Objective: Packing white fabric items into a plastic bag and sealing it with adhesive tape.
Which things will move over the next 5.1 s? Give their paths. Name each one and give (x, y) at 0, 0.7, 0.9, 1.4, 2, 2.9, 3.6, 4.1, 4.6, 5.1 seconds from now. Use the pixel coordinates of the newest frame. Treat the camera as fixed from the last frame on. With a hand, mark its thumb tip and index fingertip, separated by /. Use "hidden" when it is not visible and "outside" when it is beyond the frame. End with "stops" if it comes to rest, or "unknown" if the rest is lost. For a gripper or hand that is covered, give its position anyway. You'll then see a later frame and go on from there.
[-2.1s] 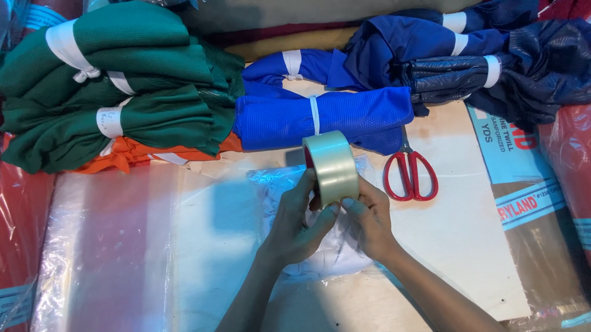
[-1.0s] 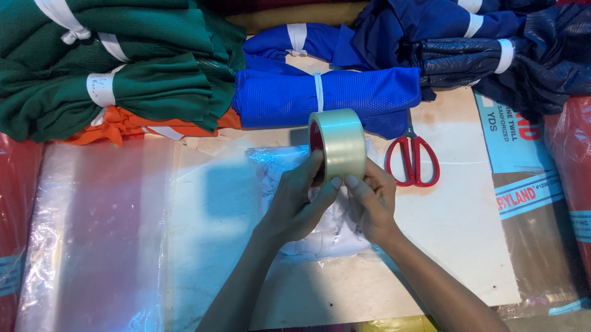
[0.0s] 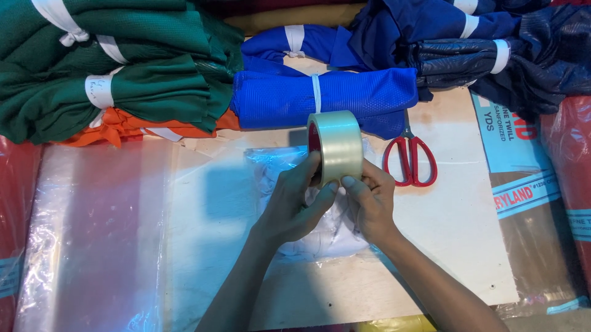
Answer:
left hand: (335, 180)/(340, 163) (329, 174)/(340, 150) (325, 174)/(334, 158) (333, 181)/(340, 167) (338, 185)/(340, 169) (332, 182)/(340, 159) (336, 186)/(344, 165) (340, 182)/(343, 161) (339, 183)/(341, 157) (336, 186)/(335, 162)
right hand: (339, 174)/(330, 170) (339, 174)/(325, 164) (338, 175)/(325, 165) (341, 179)/(327, 170) (344, 177)/(332, 178) (340, 181)/(322, 172) (354, 178)/(338, 176) (342, 178)/(328, 166) (348, 182)/(331, 173) (349, 187)/(332, 171)

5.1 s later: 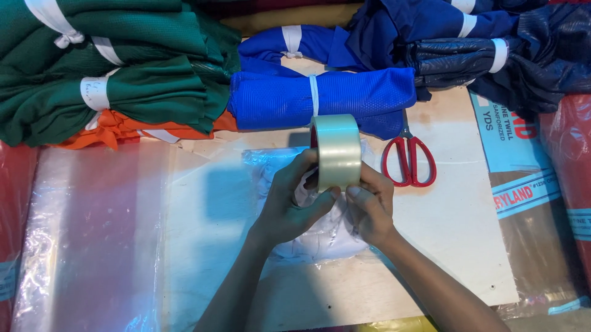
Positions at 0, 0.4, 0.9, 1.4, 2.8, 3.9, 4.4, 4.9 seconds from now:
left hand: (334, 188)/(333, 163) (332, 182)/(332, 161) (336, 182)/(339, 163) (336, 183)/(336, 159) (340, 187)/(339, 162) (340, 183)/(342, 167) (340, 183)/(335, 162) (341, 184)/(338, 175)
right hand: (347, 189)/(329, 172) (346, 194)/(330, 182) (343, 185)/(328, 176) (344, 184)/(332, 178) (345, 185)/(328, 179) (350, 183)/(335, 186) stops

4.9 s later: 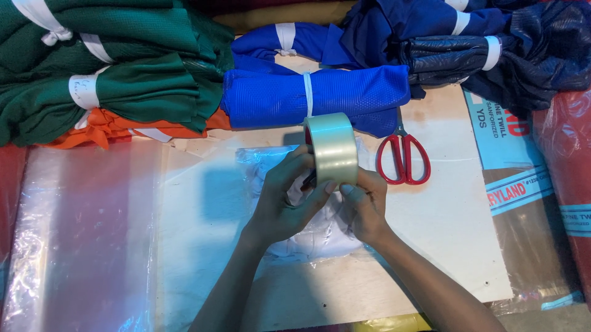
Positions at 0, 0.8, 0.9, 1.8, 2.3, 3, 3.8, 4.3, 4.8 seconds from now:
left hand: (335, 182)/(332, 172) (326, 177)/(327, 168) (323, 173)/(328, 158) (319, 171)/(329, 166) (320, 175)/(329, 164) (327, 174)/(335, 164) (335, 180)/(338, 170) (335, 178)/(338, 170) (328, 177)/(333, 166)
right hand: (342, 183)/(326, 186) (339, 189)/(326, 192) (335, 191)/(324, 193) (334, 189)/(321, 192) (337, 187)/(324, 195) (336, 177)/(325, 181) (342, 174)/(326, 170) stops

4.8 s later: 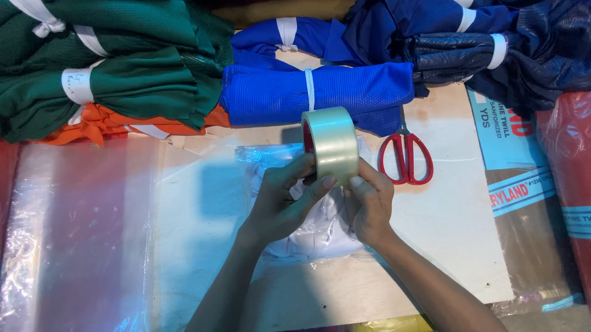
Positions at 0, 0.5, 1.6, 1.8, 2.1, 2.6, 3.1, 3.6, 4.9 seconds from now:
left hand: (332, 178)/(337, 166) (331, 178)/(337, 167) (327, 175)/(335, 157) (328, 171)/(340, 148) (321, 170)/(334, 149) (322, 171)/(337, 142) (316, 172)/(330, 143) (311, 172)/(328, 147) (313, 173)/(327, 147)
right hand: (351, 176)/(332, 171) (350, 176)/(330, 169) (349, 174)/(329, 169) (348, 174)/(326, 162) (346, 177)/(324, 163) (348, 177)/(325, 166) (347, 173)/(322, 165) (349, 171)/(322, 171) (348, 171)/(322, 174)

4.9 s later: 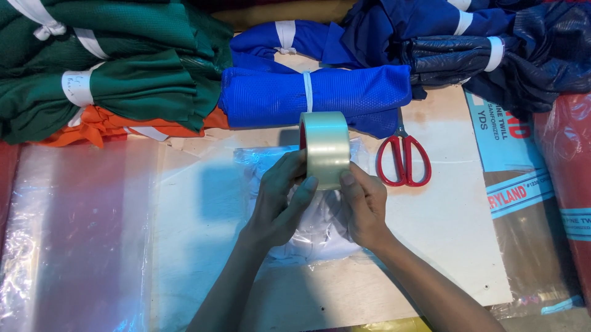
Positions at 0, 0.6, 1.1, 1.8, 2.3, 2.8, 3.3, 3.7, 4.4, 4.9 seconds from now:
left hand: (309, 174)/(324, 148) (305, 169)/(321, 154) (310, 173)/(320, 158) (305, 171)/(321, 166) (300, 175)/(320, 161) (322, 177)/(325, 152) (313, 172)/(320, 156) (314, 174)/(321, 160) (315, 176)/(318, 157) (313, 180)/(316, 159)
right hand: (345, 172)/(319, 175) (342, 177)/(321, 182) (343, 181)/(321, 179) (344, 182)/(322, 183) (345, 180)/(320, 175) (345, 182)/(325, 173) (341, 183)/(321, 170) stops

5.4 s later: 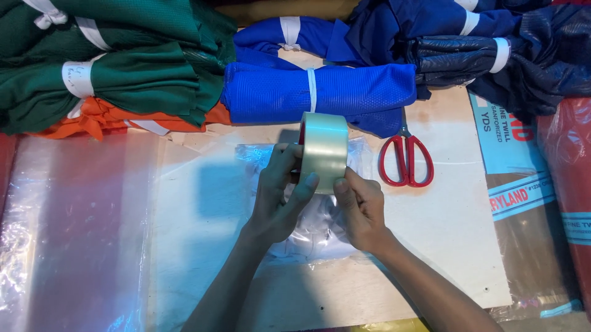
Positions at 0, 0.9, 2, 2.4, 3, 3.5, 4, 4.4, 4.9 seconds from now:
left hand: (312, 172)/(319, 157) (339, 189)/(333, 163) (338, 189)/(328, 173) (339, 186)/(328, 169) (340, 187)/(330, 171) (339, 186)/(330, 168) (339, 186)/(330, 167) (338, 186)/(329, 167) (340, 189)/(329, 173)
right hand: (344, 185)/(322, 185) (350, 177)/(334, 168) (342, 177)/(327, 166) (348, 179)/(327, 169) (352, 179)/(327, 176) (353, 176)/(321, 173) (354, 173)/(329, 174) (349, 176)/(332, 175) (339, 179)/(329, 172)

